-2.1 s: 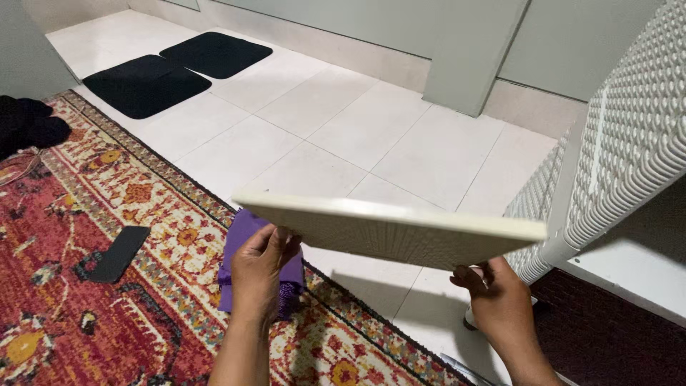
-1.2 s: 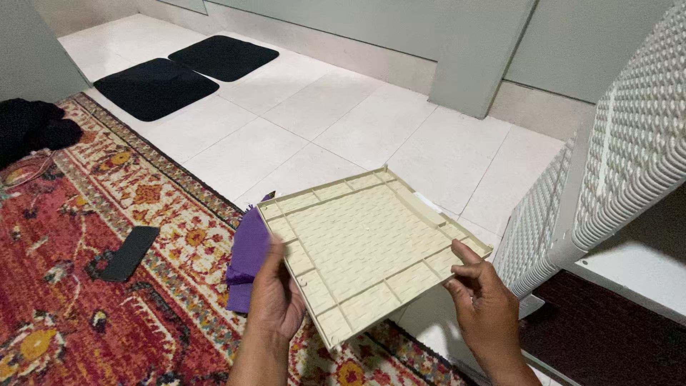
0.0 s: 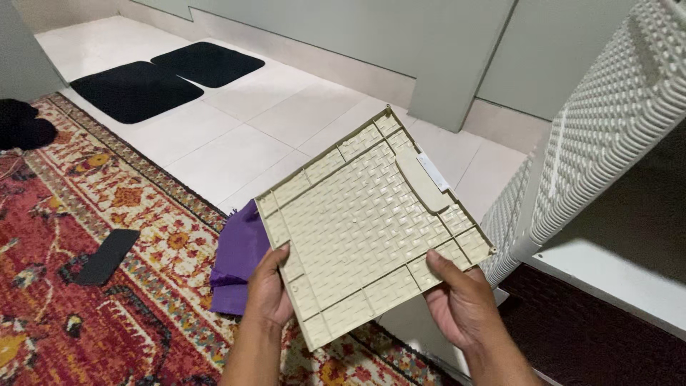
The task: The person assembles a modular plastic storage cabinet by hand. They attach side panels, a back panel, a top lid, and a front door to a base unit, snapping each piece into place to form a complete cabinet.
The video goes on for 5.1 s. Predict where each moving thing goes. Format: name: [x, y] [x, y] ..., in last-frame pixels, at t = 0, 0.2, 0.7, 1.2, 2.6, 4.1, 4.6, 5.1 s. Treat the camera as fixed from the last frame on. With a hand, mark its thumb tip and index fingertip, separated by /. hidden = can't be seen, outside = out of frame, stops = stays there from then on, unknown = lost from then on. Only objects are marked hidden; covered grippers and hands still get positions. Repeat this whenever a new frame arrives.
cream woven plastic door panel: [367, 225] [381, 212] [341, 227] [338, 198] [632, 265] outside outside outside
left hand: [286, 247]/[298, 233] [310, 248]/[288, 235] [300, 243]/[307, 216] [282, 260]/[285, 222] [508, 319]/[512, 296] [672, 359]/[660, 322] [677, 356]/[666, 329] outside
right hand: [436, 256]/[428, 243] [436, 248]/[426, 238] [350, 300]/[340, 265] [413, 265]/[427, 218] outside outside outside outside

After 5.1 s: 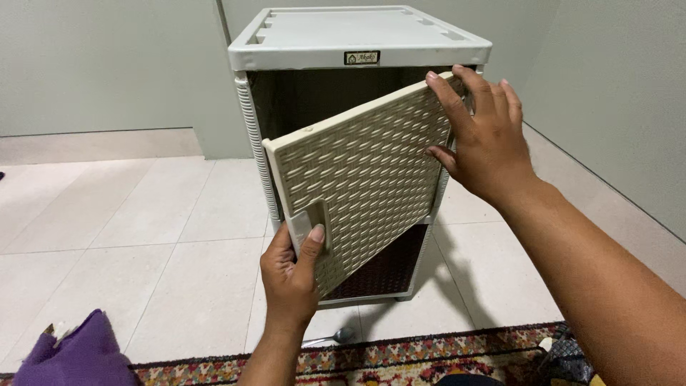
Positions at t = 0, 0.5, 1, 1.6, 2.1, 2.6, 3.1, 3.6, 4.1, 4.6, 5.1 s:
cream woven plastic door panel: [364, 182] [362, 176] [365, 185] [366, 182] [349, 172] [351, 163] [352, 163] [354, 162] [353, 164] [353, 164] [343, 175]
left hand: [317, 232]/[320, 215] [309, 222]/[311, 207] [325, 247]/[328, 237] [320, 231]/[321, 224] [293, 206]/[274, 210] [274, 197]/[252, 178] [266, 199]/[257, 178] [278, 234]/[236, 185] [276, 241]/[259, 212] [278, 219]/[253, 192] [266, 135]/[199, 64]
right hand: [429, 154]/[432, 81] [429, 157]/[432, 81] [430, 154]/[427, 83] [428, 153]/[437, 80] [435, 147]/[444, 95] [440, 143]/[445, 92] [439, 141]/[449, 93] [437, 146]/[451, 97] [434, 144]/[452, 101] [435, 148]/[448, 92] [461, 103]/[466, 57]

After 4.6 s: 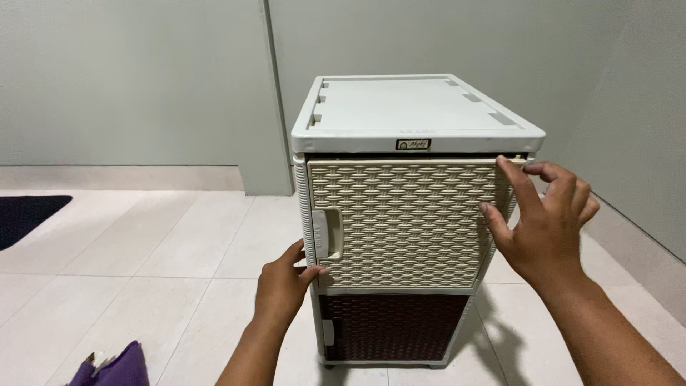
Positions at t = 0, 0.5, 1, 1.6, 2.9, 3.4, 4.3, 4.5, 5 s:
cream woven plastic door panel: [402, 225] [393, 237] [397, 233] [399, 233] [393, 233] [387, 233] stops
left hand: [325, 273]/[303, 243] [327, 201]/[281, 144] [344, 191]/[321, 182] [326, 176]/[277, 130] [419, 185]/[407, 173] [410, 185]/[408, 171] stops
right hand: [485, 216]/[501, 165] [515, 178]/[519, 135] [507, 173]/[512, 136] [515, 172]/[514, 138] [497, 170]/[498, 148] [494, 174]/[487, 142] [495, 166]/[487, 144] [489, 172]/[489, 140] [511, 169]/[490, 147]

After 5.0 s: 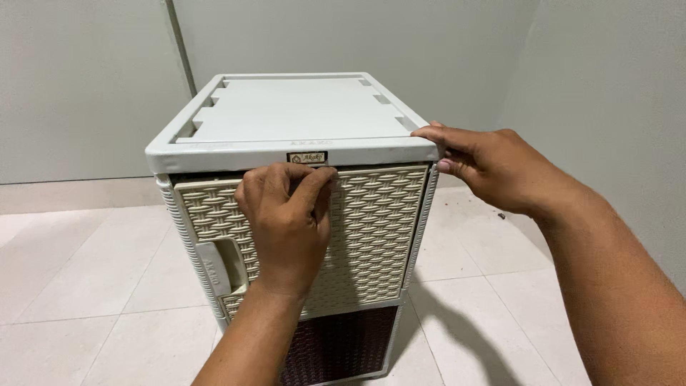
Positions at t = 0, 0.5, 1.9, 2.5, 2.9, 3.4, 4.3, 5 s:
cream woven plastic door panel: [309, 244] [311, 245] [312, 252] [312, 252] [307, 247] [306, 247] [306, 175] [304, 180]
white plastic storage cabinet: [305, 227] [305, 227] [305, 227] [305, 227] [305, 227] [297, 220] [303, 186] [302, 186]
left hand: [333, 184]/[331, 174] [333, 185]/[333, 179] [220, 232]/[179, 201] [222, 238]/[182, 202] [221, 236]/[179, 195] [211, 237]/[167, 198] [217, 131]/[175, 85] [215, 134]/[176, 85]
right hand: [441, 167]/[422, 144] [436, 162]/[419, 141] [432, 178]/[426, 145] [429, 176]/[418, 136] [420, 178]/[420, 141] [420, 181]/[437, 118] [426, 62]/[414, 45] [418, 74]/[410, 53]

